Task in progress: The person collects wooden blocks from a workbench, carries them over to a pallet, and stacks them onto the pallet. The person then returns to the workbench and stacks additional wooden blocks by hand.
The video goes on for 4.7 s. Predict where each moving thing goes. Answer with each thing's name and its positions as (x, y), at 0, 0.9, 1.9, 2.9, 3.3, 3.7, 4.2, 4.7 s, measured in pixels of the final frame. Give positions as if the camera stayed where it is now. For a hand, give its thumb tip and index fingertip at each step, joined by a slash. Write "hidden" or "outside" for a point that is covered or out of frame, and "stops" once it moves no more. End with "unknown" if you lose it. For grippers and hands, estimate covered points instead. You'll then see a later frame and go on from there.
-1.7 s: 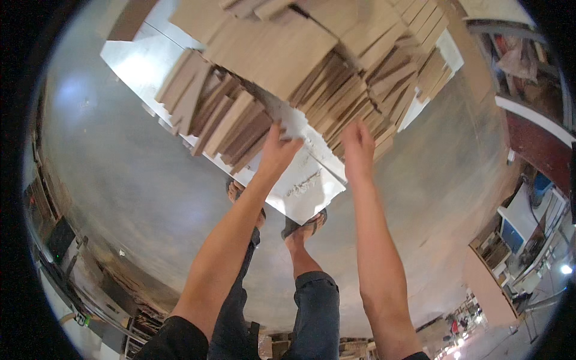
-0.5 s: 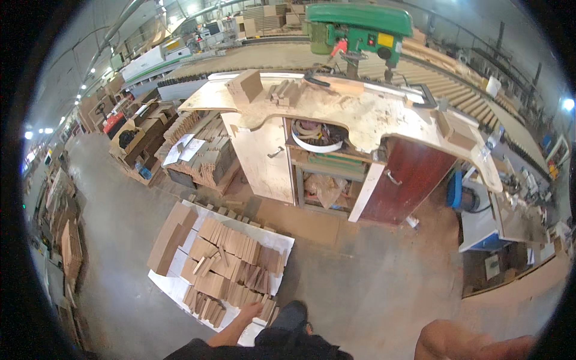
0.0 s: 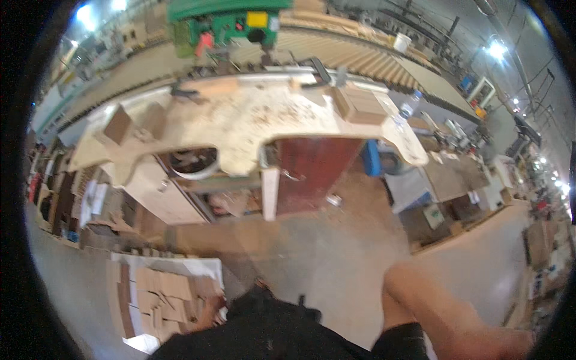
drilled wooden slat: hidden (325, 109) (322, 112) (357, 119) (361, 113) (361, 113) hidden hidden
drilled wooden slat: hidden hidden (340, 132) (369, 137) (376, 139) (363, 123) (357, 120) (357, 118)
large bundle of wooden slats: (364, 110) (364, 110) (364, 110) (364, 110) (364, 110) (364, 110) (364, 110) (373, 93)
left hand: (220, 288)/(222, 291) (321, 95)/(317, 98) (308, 104)/(306, 113) (342, 126)/(330, 127) (375, 154)/(367, 145) (357, 126)/(352, 126) (346, 122)/(330, 117) (348, 112)/(331, 110)

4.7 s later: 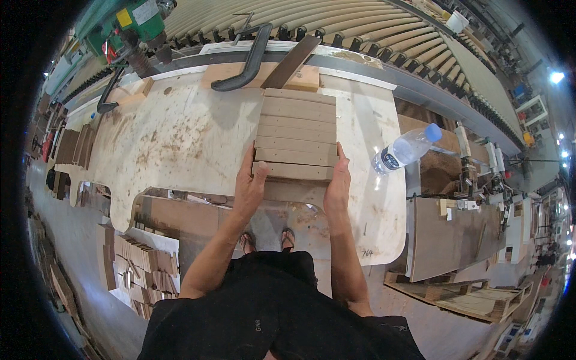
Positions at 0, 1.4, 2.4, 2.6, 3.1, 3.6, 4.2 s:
large bundle of wooden slats: (294, 162) (259, 160) (219, 140) (217, 137) (208, 134) (208, 138) (202, 134)
left hand: (267, 165)/(254, 142) (223, 139)/(233, 130) (177, 147)/(182, 140) (192, 154)/(199, 145) (187, 141)/(198, 135) (194, 135)/(208, 133) (183, 138)/(195, 119)
right hand: (348, 159)/(336, 143) (287, 184)/(299, 167) (241, 137)/(255, 136) (234, 134)/(243, 141) (211, 148)/(224, 149) (214, 122)/(227, 130) (198, 129)/(225, 106)

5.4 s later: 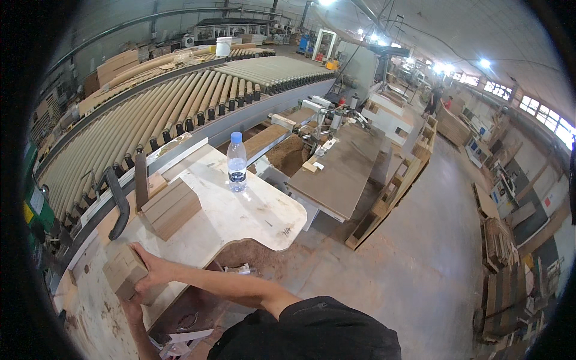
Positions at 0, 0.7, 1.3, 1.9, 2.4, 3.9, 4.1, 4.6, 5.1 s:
large bundle of wooden slats: (131, 274) (128, 264) (135, 275) (133, 274) (137, 277) (132, 280) (142, 305) outside outside
small bundle of wooden slats: hidden (152, 245) (146, 260) (144, 257) (149, 261) (151, 272) (155, 292) outside outside
left hand: (138, 290)/(122, 277) (147, 277)/(119, 252) (158, 290)/(126, 268) (153, 290)/(123, 269) (159, 291)/(127, 272) (140, 278)/(117, 269) (142, 304)/(124, 308) outside outside
right hand: (140, 291)/(127, 247) (145, 262)/(142, 229) (149, 291)/(137, 247) (145, 285)/(135, 244) (151, 280)/(144, 247) (134, 243)/(129, 257) (128, 273)/(129, 284) outside outside

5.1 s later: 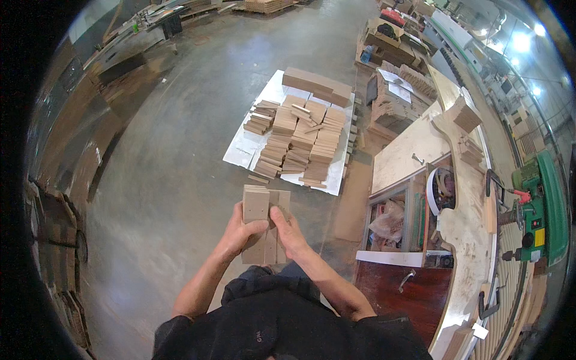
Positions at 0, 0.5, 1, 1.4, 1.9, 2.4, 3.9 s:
large bundle of wooden slats: (256, 223) (202, 143) (208, 82) (223, 64) (237, 45) (269, 39) (322, 71)
small bundle of wooden slats: (279, 227) (217, 139) (219, 76) (231, 59) (244, 43) (269, 42) (313, 102)
left hand: (265, 225)/(253, 203) (205, 139)/(203, 135) (212, 72)/(214, 76) (227, 57)/(231, 62) (242, 37)/(243, 44) (270, 37)/(275, 45) (325, 70)/(322, 76)
right hand: (277, 210)/(274, 209) (214, 135)/(217, 141) (222, 78)/(224, 88) (235, 63)/(236, 70) (245, 47)/(247, 56) (274, 44)/(273, 53) (318, 104)/(313, 110)

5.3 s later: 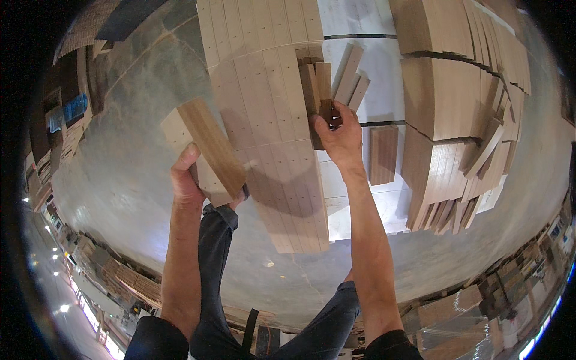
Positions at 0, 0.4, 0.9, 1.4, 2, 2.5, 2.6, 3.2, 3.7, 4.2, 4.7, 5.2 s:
thin wooden slat: (310, 92) (312, 94) (363, 128) (358, 136) stops
thin wooden slat: (324, 92) (324, 92) (324, 92) (321, 94) (315, 74) (320, 72) (320, 71) (321, 76) (324, 81) (345, 103) (378, 97) (378, 97)
right hand: (318, 119)/(334, 104) (322, 123)/(336, 108) (356, 148)/(361, 139) (320, 124)/(335, 111) (324, 105)/(327, 92) (323, 105)/(327, 93) (320, 107)/(325, 94) (322, 139)/(324, 105) (326, 134)/(321, 111) (344, 137)/(354, 120) (319, 119)/(328, 111) (329, 111)/(330, 99)

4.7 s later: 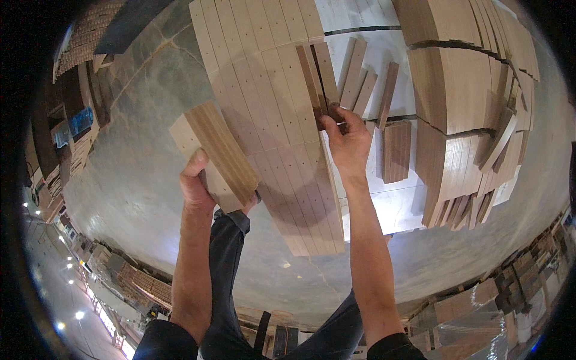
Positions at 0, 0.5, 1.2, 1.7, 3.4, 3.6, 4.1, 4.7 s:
thin wooden slat: (364, 95) (364, 95) (364, 95) (364, 100) (321, 89) (317, 89) (312, 88) (312, 88)
thin wooden slat: (353, 72) (353, 72) (353, 72) (353, 72) hidden (326, 69) (326, 83) (326, 83)
drilled wooden slat: (311, 85) (322, 80) (316, 81) (317, 85) hidden hidden hidden hidden
right hand: (328, 119)/(336, 110) (338, 110)/(338, 97) (331, 85)/(339, 74) (361, 104)/(375, 104) (324, 100)/(336, 85) (327, 96)/(332, 85) (337, 137)/(337, 128) (360, 126)/(370, 124)

